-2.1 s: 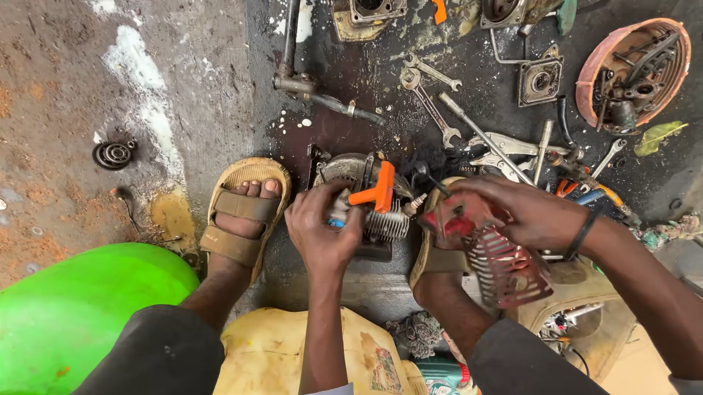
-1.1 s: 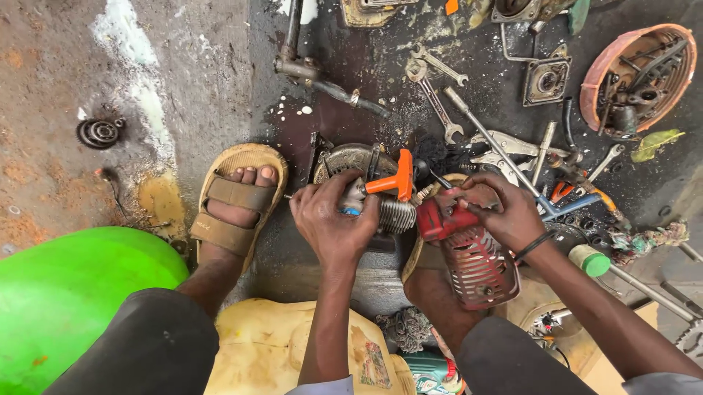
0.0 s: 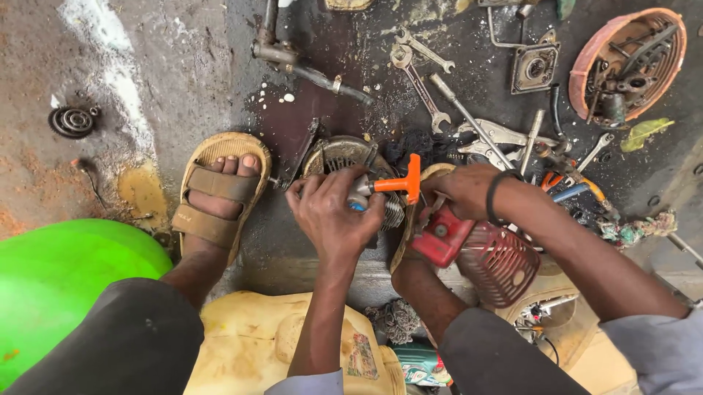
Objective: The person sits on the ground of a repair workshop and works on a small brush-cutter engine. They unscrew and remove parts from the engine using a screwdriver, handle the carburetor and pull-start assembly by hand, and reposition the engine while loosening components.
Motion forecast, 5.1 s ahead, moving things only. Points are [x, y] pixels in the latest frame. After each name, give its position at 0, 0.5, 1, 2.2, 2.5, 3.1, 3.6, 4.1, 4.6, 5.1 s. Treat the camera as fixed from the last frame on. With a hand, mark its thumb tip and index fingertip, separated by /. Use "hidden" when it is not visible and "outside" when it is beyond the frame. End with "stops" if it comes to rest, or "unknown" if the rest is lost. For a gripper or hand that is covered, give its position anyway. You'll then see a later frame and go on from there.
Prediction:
small brush-cutter engine: [346, 181] [346, 186] [382, 174] [337, 197] [342, 204] [391, 175] [411, 174] [411, 162] [405, 163] [392, 170]
red vented engine cover: [481, 250] [617, 242] [601, 223] [600, 236] stops
left hand: [374, 192]/[364, 171] [367, 191]/[349, 168] [381, 216]/[397, 149] [308, 233]/[321, 216] [323, 253]/[336, 223] [446, 245]/[424, 218] [427, 243]/[448, 181] [442, 212]/[420, 172] [394, 221]/[419, 165] [414, 214]/[394, 162]
right hand: [450, 210]/[427, 199] [604, 193]/[590, 162] [605, 201]/[617, 177] [493, 237]/[518, 224] [456, 220]/[461, 191] [426, 130]/[444, 82] [528, 181]/[544, 159] [516, 222]/[527, 206] [532, 234]/[532, 227] [582, 109]/[581, 103]

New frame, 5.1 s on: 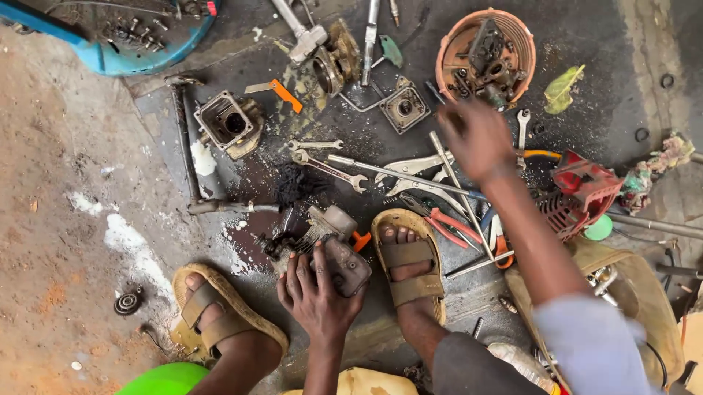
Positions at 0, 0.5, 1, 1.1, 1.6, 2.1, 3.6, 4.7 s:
small brush-cutter engine: [319, 250] [309, 245] [311, 254] [301, 255] [303, 252] stops
green-handled screwdriver: [389, 52] [389, 52] [396, 246] [396, 249] [378, 260] [368, 252] [369, 246] [370, 242]
red-handled pliers: [442, 222] [442, 222] [442, 222] [442, 222] [442, 222] [442, 222] [430, 209] [456, 204]
left hand: [361, 273]/[314, 245] [363, 256]/[309, 239] [338, 263]/[322, 237] [333, 262]/[324, 238] [335, 263]/[343, 245] [350, 263]/[348, 243] [361, 256]/[357, 251] [358, 257]/[357, 251]
right hand: [442, 119]/[445, 112] [413, 65]/[406, 16] [412, 252]/[402, 235] [412, 258]/[404, 239] [401, 261]/[379, 243] [385, 264]/[375, 241] [425, 219]/[445, 202] [465, 218]/[461, 179]

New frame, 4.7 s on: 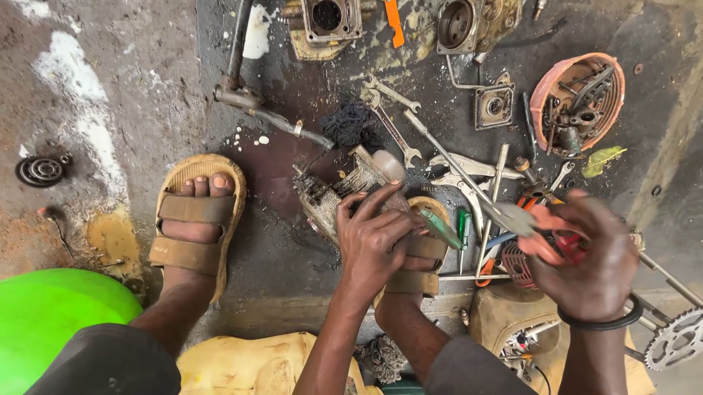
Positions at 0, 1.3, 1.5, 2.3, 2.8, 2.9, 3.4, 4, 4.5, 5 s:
small brush-cutter engine: [354, 200] [353, 204] [350, 205] [336, 193] [336, 195] [342, 196] [352, 195] [361, 196] [363, 200] [361, 193]
green-handled screwdriver: [437, 226] [438, 232] [437, 232] [417, 208] [411, 206] [419, 208] [431, 212] [440, 228] [419, 241] [424, 222]
red-handled pliers: [536, 228] [490, 177] [492, 166] stops
left hand: [408, 233]/[418, 228] [408, 231]/[420, 224] [404, 229]/[418, 224] [403, 232]/[387, 185] [398, 229]/[382, 185] [401, 229]/[381, 183] [405, 222]/[371, 177] [392, 253]/[400, 185] [395, 252]/[404, 190] [391, 250]/[401, 181]
right hand: [530, 244]/[557, 209] [488, 196]/[515, 168] [479, 211]/[493, 177] [386, 214]/[405, 203] [383, 219]/[396, 206] [378, 207]/[394, 204] [414, 189]/[431, 195] [411, 222]/[425, 215] [395, 250]/[420, 231] [438, 216]/[426, 206]

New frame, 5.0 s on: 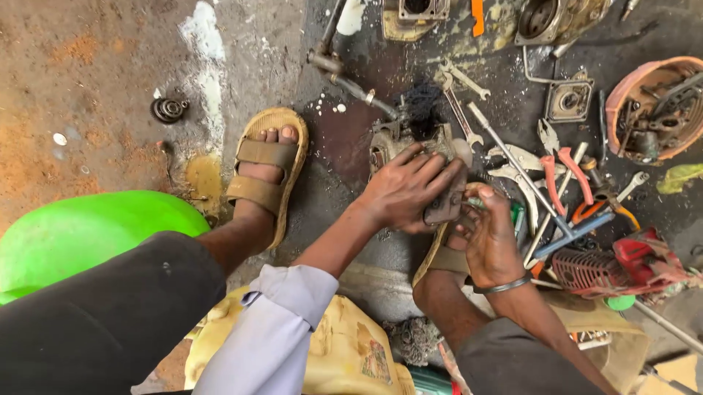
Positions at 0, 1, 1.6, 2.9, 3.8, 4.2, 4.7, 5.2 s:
green-handled screwdriver: [473, 202] [494, 198] [510, 196] [485, 200] [489, 195] [476, 207] [479, 198] [463, 203]
right hand: [489, 195]/[478, 189] [479, 202]/[471, 222] [490, 224]/[491, 216] [464, 196]/[484, 198] [468, 176]/[475, 176] [461, 193]/[476, 192] [483, 181]/[475, 181] [450, 211]/[445, 205]

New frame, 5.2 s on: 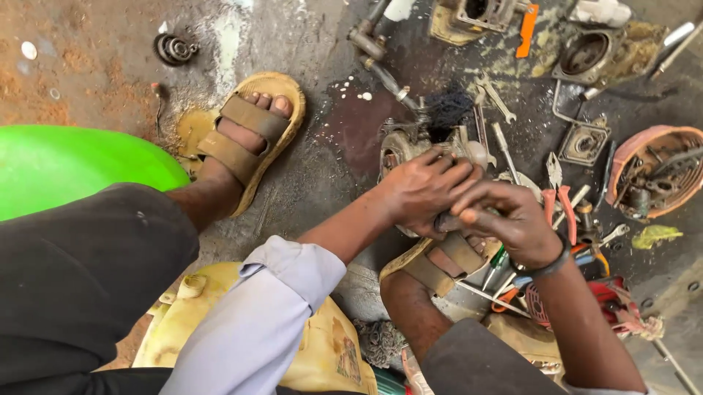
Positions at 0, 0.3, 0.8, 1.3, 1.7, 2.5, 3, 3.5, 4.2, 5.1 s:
small brush-cutter engine: [428, 170] [421, 172] [424, 168] [425, 162] [418, 168] [422, 165] [424, 168] [414, 169] [416, 167] [419, 165]
green-handled screwdriver: [475, 215] [477, 225] [481, 244] hidden hidden [482, 223] [491, 248] [491, 222] [490, 212] [490, 214]
left hand: [438, 236]/[479, 168] [434, 237]/[478, 176] [425, 234]/[477, 177] [430, 238]/[479, 173] [426, 235]/[465, 172] [428, 235]/[469, 170] [426, 242]/[466, 171] [413, 232]/[463, 170] [423, 244]/[463, 169] [429, 236]/[464, 157]
right hand: [459, 221]/[455, 213] [482, 188]/[504, 181] [511, 173]/[529, 180] [452, 211]/[460, 204] [491, 185]/[499, 200] [457, 254]/[459, 248] [508, 182]/[516, 185] [470, 200]/[482, 204] [457, 191]/[462, 207] [451, 215]/[472, 203]

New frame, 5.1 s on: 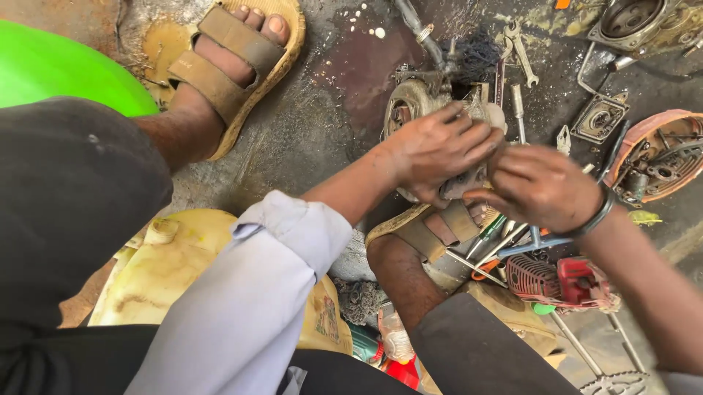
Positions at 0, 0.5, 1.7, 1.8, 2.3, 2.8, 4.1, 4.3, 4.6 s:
small brush-cutter engine: [442, 134] [446, 135] [439, 129] [441, 132] [434, 132] [439, 134] [457, 140] [456, 140] [455, 146]
green-handled screwdriver: [514, 199] [511, 199] [526, 175] [521, 181] [517, 177] [508, 181] [526, 200] [529, 201] [556, 212]
left hand: [439, 212]/[497, 132] [447, 214]/[504, 140] [443, 206]/[494, 132] [444, 201]/[496, 133] [433, 199]/[488, 134] [450, 200]/[489, 132] [481, 204]/[498, 131] [468, 209]/[501, 135] [473, 186]/[496, 138]
right hand: [474, 195]/[499, 184] [539, 187]/[549, 175] [487, 178]/[512, 206] [479, 194]/[503, 222] [502, 147]/[507, 161] [467, 187]/[504, 172] [516, 170]/[516, 191] [510, 175]/[513, 192] [545, 189]/[585, 186]

